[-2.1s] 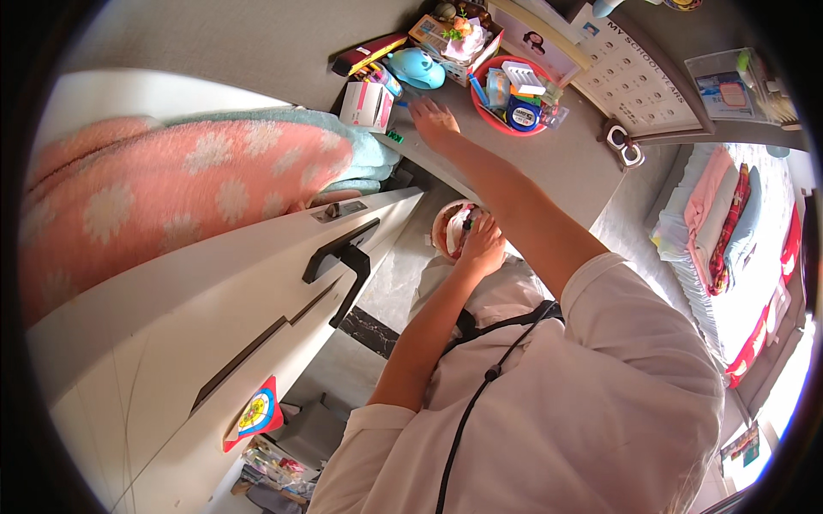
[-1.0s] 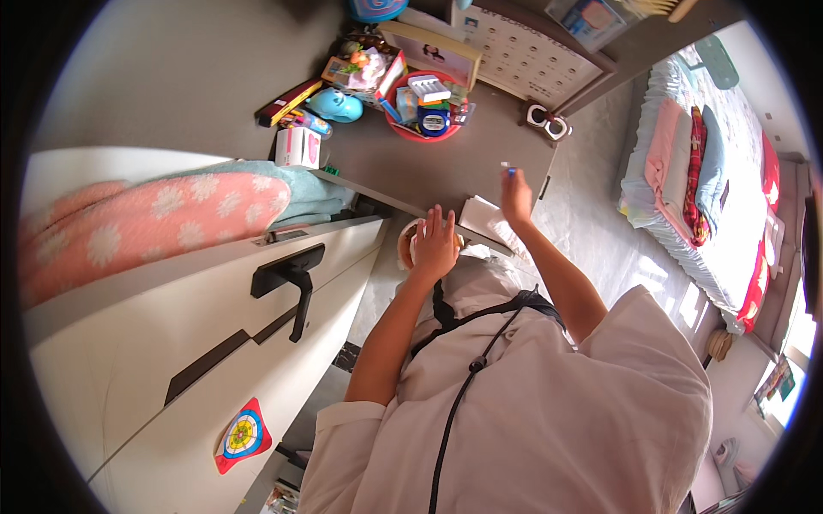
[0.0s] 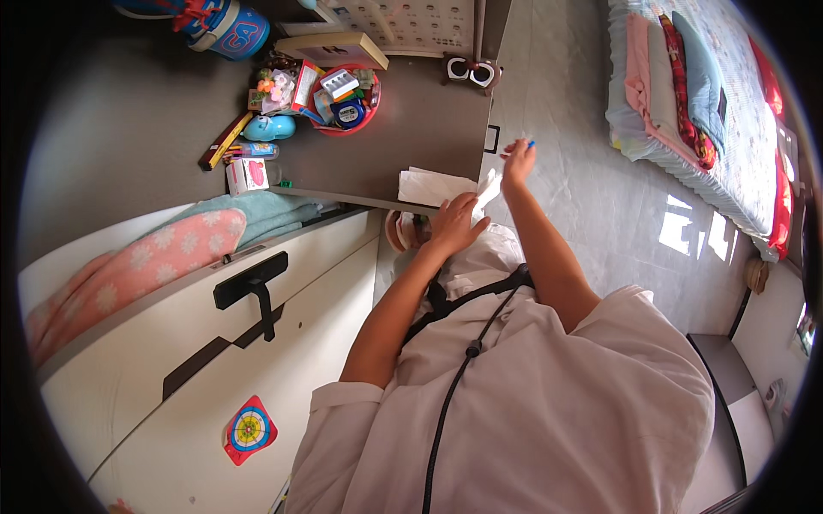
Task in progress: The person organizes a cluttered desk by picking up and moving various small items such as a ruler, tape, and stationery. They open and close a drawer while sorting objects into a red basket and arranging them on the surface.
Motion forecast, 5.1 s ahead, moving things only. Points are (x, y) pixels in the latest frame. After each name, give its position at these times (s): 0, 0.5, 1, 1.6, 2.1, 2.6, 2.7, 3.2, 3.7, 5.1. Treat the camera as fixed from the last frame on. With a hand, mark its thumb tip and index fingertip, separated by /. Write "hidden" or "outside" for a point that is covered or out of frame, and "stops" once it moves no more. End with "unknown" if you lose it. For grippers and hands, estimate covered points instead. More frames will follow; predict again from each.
small blue-handled tool: (529, 145) (508, 142) (525, 147) (514, 162) (519, 147) hidden hidden hidden hidden hidden
drawer with black handle: (490, 139) (491, 140) (503, 144) (524, 149) (525, 148) (514, 146) (509, 144) (490, 139) stops
brown and white sunglasses: (471, 71) (471, 71) (471, 71) (471, 71) (471, 71) (471, 71) (471, 71) (471, 71) (468, 78) (334, 56)
left hand: (483, 220)/(476, 199) (381, 175)/(408, 186) (423, 184)/(423, 164) (435, 178)/(447, 172) (449, 208)/(453, 183) (456, 224)/(457, 196) (456, 223)/(459, 197) (449, 209)/(445, 192) (339, 134)/(350, 136) (352, 159)/(362, 157)
right hand: (523, 139)/(514, 142) (499, 139)/(493, 143) (522, 143)/(517, 148) (510, 163)/(509, 167) (537, 160)/(554, 159) (521, 154)/(522, 173) (512, 153)/(512, 172) (493, 138)/(487, 151) (474, 82)/(494, 62) (408, 126)/(414, 111)

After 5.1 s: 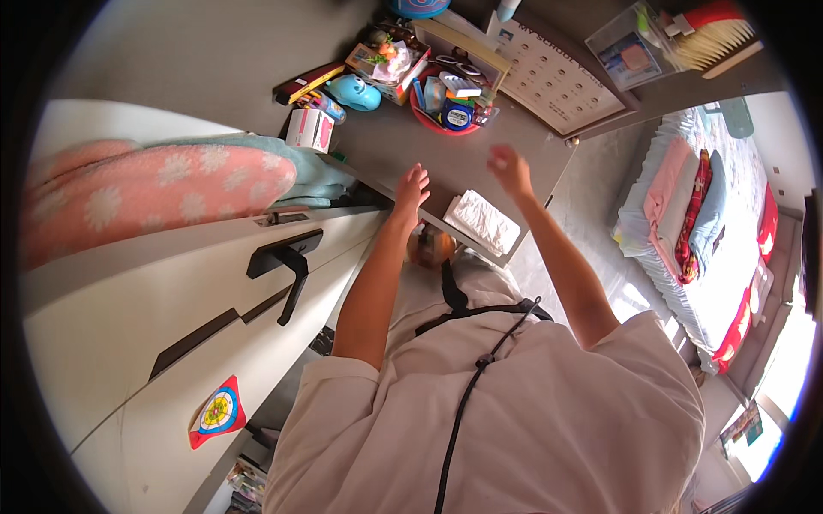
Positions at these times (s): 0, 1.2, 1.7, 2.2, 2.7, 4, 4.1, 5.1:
white tissue pack: (482, 222) (440, 144) (378, 26) (388, 32) stops
left hand: (417, 166)/(420, 166) (414, 147)/(398, 132) (386, 181)/(389, 174) (417, 177)/(420, 170) (445, 205)/(447, 201) (444, 226)/(447, 223) stops
right hand: (486, 162)/(494, 150) (457, 144)/(454, 122) (388, 44)/(386, 27) (410, 123)/(410, 92) (562, 153)/(578, 142) (563, 137)/(568, 137) (562, 138)/(568, 138) (571, 149)/(572, 150)

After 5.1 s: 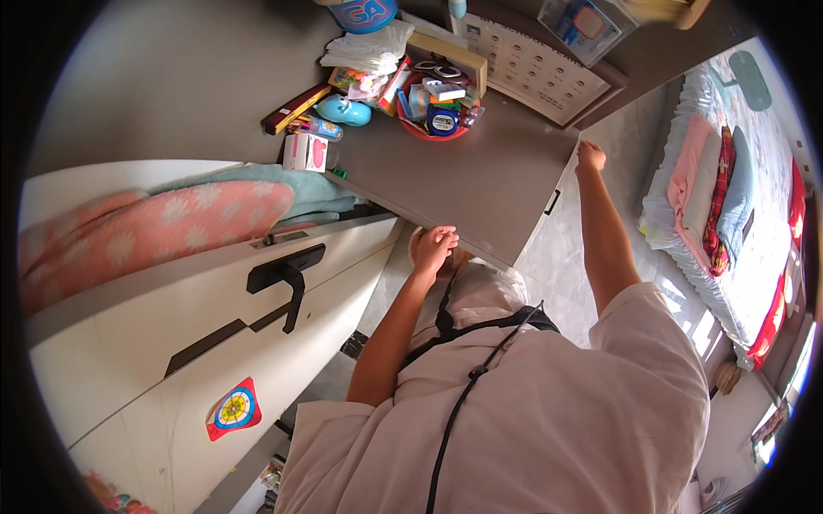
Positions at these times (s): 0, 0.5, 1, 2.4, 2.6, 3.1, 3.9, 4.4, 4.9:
small clear tape roll: (583, 145) (469, 116) (464, 104) hidden hidden hidden hidden hidden hidden
small green plastic piece: (338, 172) (338, 172) (338, 172) (391, 129) (421, 97) stops
thin green stick: hidden hidden hidden hidden hidden (348, 172) (346, 172) (441, 108) (445, 107)
left hand: (451, 232)/(453, 229) (448, 218)/(452, 215) (441, 216)/(447, 214) (425, 226)/(429, 224) (426, 224)/(430, 222) (421, 231)/(424, 230) (414, 239)/(417, 235) (425, 232)/(430, 230) (429, 223)/(430, 215)
right hand: (579, 140)/(580, 141) (479, 104)/(481, 102) (463, 99)/(463, 98) (392, 134)/(385, 122) (420, 104)/(411, 89) (355, 170)/(351, 168) (354, 171)/(353, 169) (416, 133)/(417, 130) (449, 172)/(446, 157)

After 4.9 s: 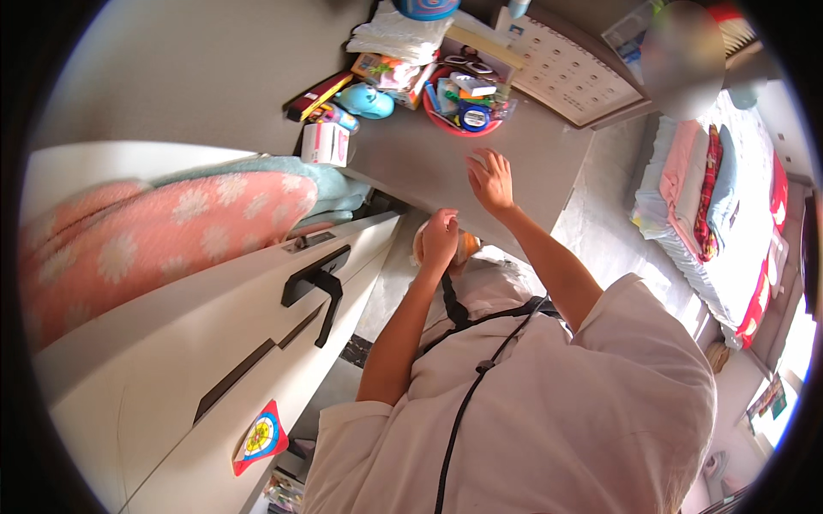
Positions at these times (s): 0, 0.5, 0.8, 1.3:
right hand: (475, 168)/(473, 153) (496, 165)/(508, 138) (480, 218)/(479, 190) (472, 272)/(451, 257)

